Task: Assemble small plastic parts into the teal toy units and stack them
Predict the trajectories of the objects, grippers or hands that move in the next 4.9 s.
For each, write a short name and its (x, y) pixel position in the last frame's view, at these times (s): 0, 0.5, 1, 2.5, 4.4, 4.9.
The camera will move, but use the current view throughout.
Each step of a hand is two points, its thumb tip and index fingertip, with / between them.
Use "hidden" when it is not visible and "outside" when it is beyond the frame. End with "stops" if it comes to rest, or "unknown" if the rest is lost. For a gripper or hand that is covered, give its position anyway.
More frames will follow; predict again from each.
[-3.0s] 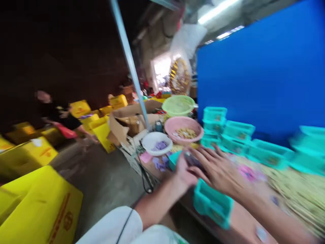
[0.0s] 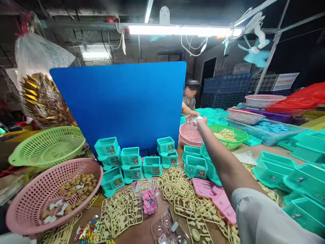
teal plastic toy unit: outside outside outside outside (231, 150) (230, 152)

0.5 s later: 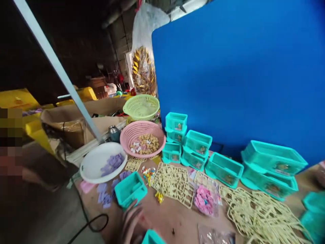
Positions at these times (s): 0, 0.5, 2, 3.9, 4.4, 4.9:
teal plastic toy unit: (274, 159) (274, 159) (274, 159) (274, 159) (274, 159) (265, 154)
left hand: (134, 229)/(139, 209) outside/(141, 210) outside/(152, 204) unknown

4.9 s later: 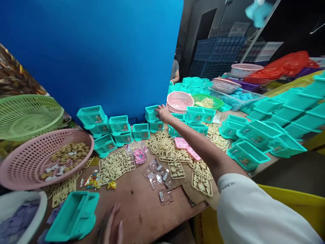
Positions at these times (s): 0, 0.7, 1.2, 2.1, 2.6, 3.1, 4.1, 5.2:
teal plastic toy unit: (152, 113) (130, 209) (134, 204) hidden hidden (129, 204) (127, 210) (127, 210)
small purple plastic door piece: hidden hidden hidden hidden hidden (59, 177) outside (100, 243)
left hand: (117, 219)/(114, 203) (129, 228)/(112, 199) (133, 222)/(111, 196) unknown
right hand: (157, 113)/(154, 111) (119, 188)/(121, 191) (73, 162)/(70, 165) unknown

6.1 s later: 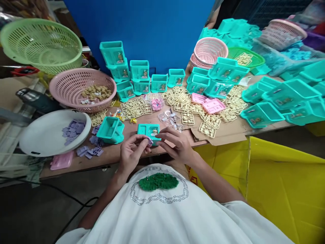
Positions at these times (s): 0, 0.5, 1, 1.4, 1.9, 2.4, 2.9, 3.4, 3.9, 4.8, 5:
small purple plastic door piece: (149, 140) (147, 143) (148, 129) hidden hidden hidden hidden hidden hidden hidden hidden
left hand: (149, 139)/(148, 140) (144, 151)/(150, 146) (157, 140)/(144, 123) (160, 138)/(146, 126) (159, 137)/(146, 127) (159, 138)/(146, 126) (158, 137)/(147, 126) (158, 136)/(146, 126) (157, 137)/(145, 126) (152, 139)/(143, 122) (149, 130)/(146, 124)
right hand: (159, 142)/(155, 140) (147, 143)/(151, 149) (143, 133)/(154, 133) (151, 129)/(154, 133) (151, 129)/(153, 132) (151, 130)/(153, 133) (152, 129)/(154, 130) (150, 131)/(153, 133) (151, 131)/(156, 133) (154, 139)/(151, 123) (153, 143)/(149, 123)

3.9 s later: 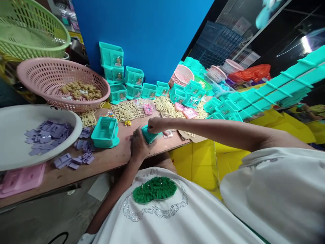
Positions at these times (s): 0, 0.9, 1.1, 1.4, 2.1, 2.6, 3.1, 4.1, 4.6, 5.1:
teal plastic toy unit: (151, 134) (153, 133) (155, 134) (158, 134) (176, 126) (242, 105) (238, 110) hidden hidden (241, 110)
teal plastic toy unit: (105, 132) (105, 132) (105, 132) (105, 132) (105, 132) (105, 132) (105, 132) (103, 136) (141, 141) (142, 135)
left hand: (155, 137)/(143, 127) (153, 138)/(143, 123) (150, 130)/(146, 125) (150, 130)/(149, 128) (146, 120)/(140, 116) (145, 136)/(143, 131) (145, 136)/(143, 132) (119, 121)/(116, 114) (145, 144)/(128, 129) (148, 140)/(130, 125)
right hand: (151, 131)/(154, 133) (156, 138)/(150, 124) (155, 142)/(148, 124) (154, 142)/(148, 124) (164, 135)/(161, 113) (228, 109)/(242, 104) (231, 114)/(234, 110) (109, 131)/(110, 136) (136, 125)/(133, 128) (172, 121)/(168, 122)

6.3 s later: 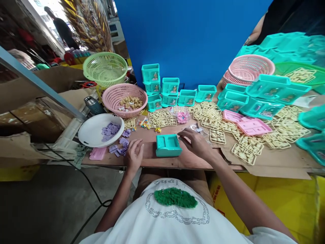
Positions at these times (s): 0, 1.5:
left hand: (142, 144)/(143, 140) (114, 131)/(111, 131)
right hand: (180, 137)/(176, 137) (192, 142)/(187, 141)

